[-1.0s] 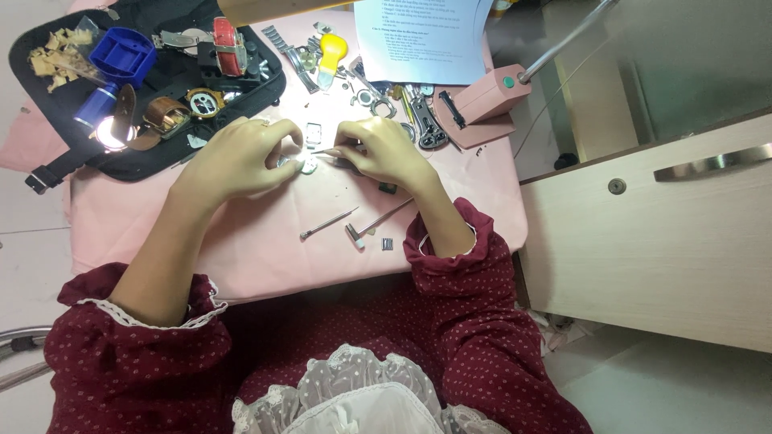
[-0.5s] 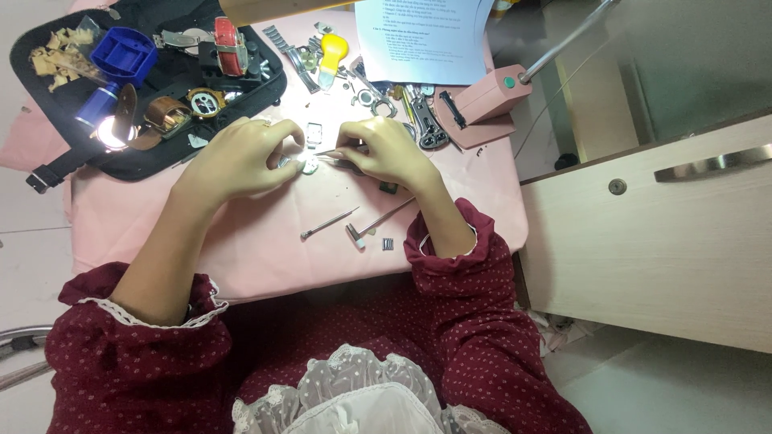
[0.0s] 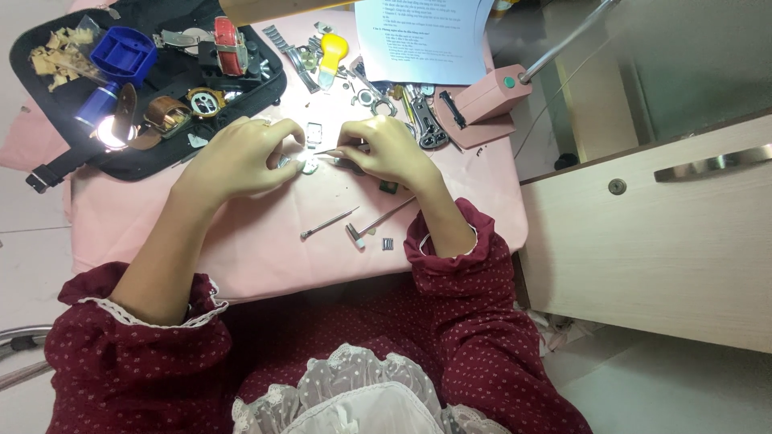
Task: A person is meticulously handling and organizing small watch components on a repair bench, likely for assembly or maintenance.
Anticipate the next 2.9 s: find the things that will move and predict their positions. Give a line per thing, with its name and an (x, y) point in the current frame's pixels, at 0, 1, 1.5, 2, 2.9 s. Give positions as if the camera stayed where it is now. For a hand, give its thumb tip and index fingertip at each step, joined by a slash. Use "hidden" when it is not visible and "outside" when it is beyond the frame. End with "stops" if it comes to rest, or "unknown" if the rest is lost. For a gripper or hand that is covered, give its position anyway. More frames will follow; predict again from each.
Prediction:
metal tweezers: (334, 152) (335, 150) (311, 195) stops
thin metal screwdriver: (328, 223) (328, 223) (328, 223) (328, 228) (328, 179)
left hand: (293, 166)/(297, 144) (294, 165)/(296, 145) (291, 157)/(291, 140) (295, 156)/(293, 141) (296, 151)/(298, 138)
right hand: (341, 153)/(339, 147) (338, 151)/(340, 145) (312, 202)/(315, 190) (321, 229)/(315, 219) (313, 183)/(308, 172)

